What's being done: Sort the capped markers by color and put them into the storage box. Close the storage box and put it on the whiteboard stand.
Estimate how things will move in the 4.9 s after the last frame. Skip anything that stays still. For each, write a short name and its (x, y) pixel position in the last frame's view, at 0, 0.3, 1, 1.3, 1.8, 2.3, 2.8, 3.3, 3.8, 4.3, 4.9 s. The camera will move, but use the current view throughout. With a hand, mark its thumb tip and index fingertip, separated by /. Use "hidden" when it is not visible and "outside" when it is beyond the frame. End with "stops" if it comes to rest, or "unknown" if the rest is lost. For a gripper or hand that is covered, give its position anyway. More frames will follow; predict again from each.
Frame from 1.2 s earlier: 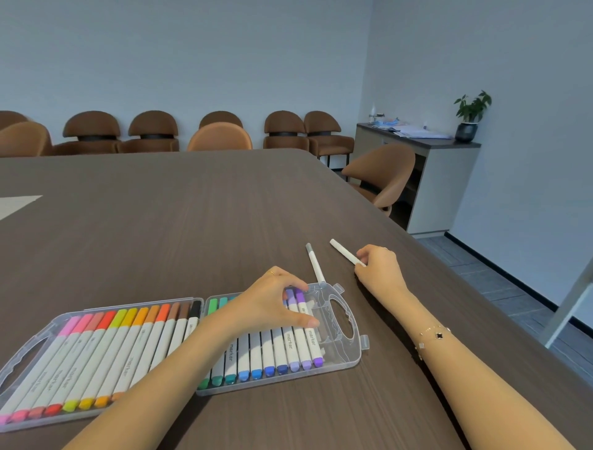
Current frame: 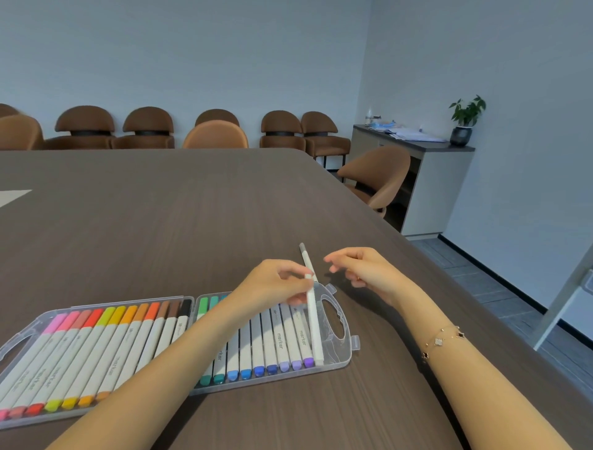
white marker with gray cap: (309, 266) (309, 266) (317, 263) (333, 263) (312, 271) (315, 284) (321, 321) stops
clear plastic marker storage box: (188, 347) (188, 347) (188, 347) (188, 347) (188, 347) (188, 347) (188, 347) (188, 347) (188, 347) (188, 347) (199, 337)
left hand: (313, 281)/(318, 274) (306, 279)/(309, 267) (319, 302)/(317, 281) (320, 301)/(321, 282) (287, 250)/(286, 242) (310, 249)/(306, 239) (317, 285)/(314, 274) (325, 292)/(321, 279) (328, 321)/(315, 281) (276, 283)/(267, 253) (36, 336)/(14, 357)
right hand: (331, 257)/(321, 261) (335, 253)/(325, 254) (318, 265)/(310, 268) (336, 269)/(335, 262) (318, 275)/(313, 271) (315, 285)/(311, 287) (352, 256)/(345, 255) (349, 258)/(341, 257) (347, 258)/(340, 257) (327, 284)/(335, 298) (325, 298)/(332, 316)

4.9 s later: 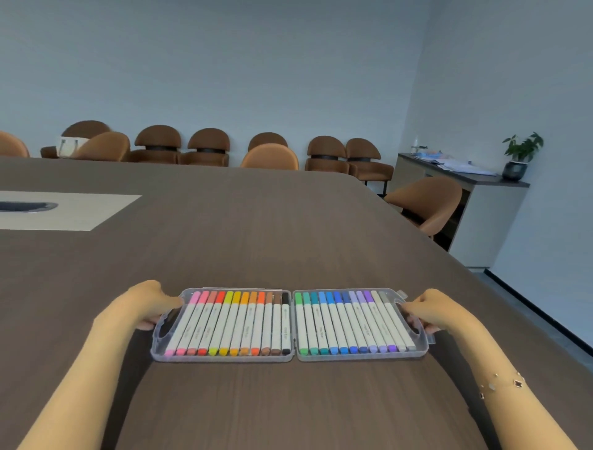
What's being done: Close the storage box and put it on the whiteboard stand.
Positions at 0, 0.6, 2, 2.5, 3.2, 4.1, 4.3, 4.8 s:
clear plastic marker storage box: (293, 325) (295, 289) (289, 256) (289, 256) (289, 257) (579, 254) outside hidden
left hand: (184, 304)/(168, 318) (209, 226)/(225, 234) (267, 209)/(264, 200) (266, 205)/(270, 190) (265, 208)/(270, 197) (507, 252)/(504, 211) outside outside
right hand: (399, 306)/(406, 322) (371, 208)/(353, 218) (321, 221)/(319, 206) (321, 214)/(320, 191) (321, 216)/(318, 197) outside outside unknown

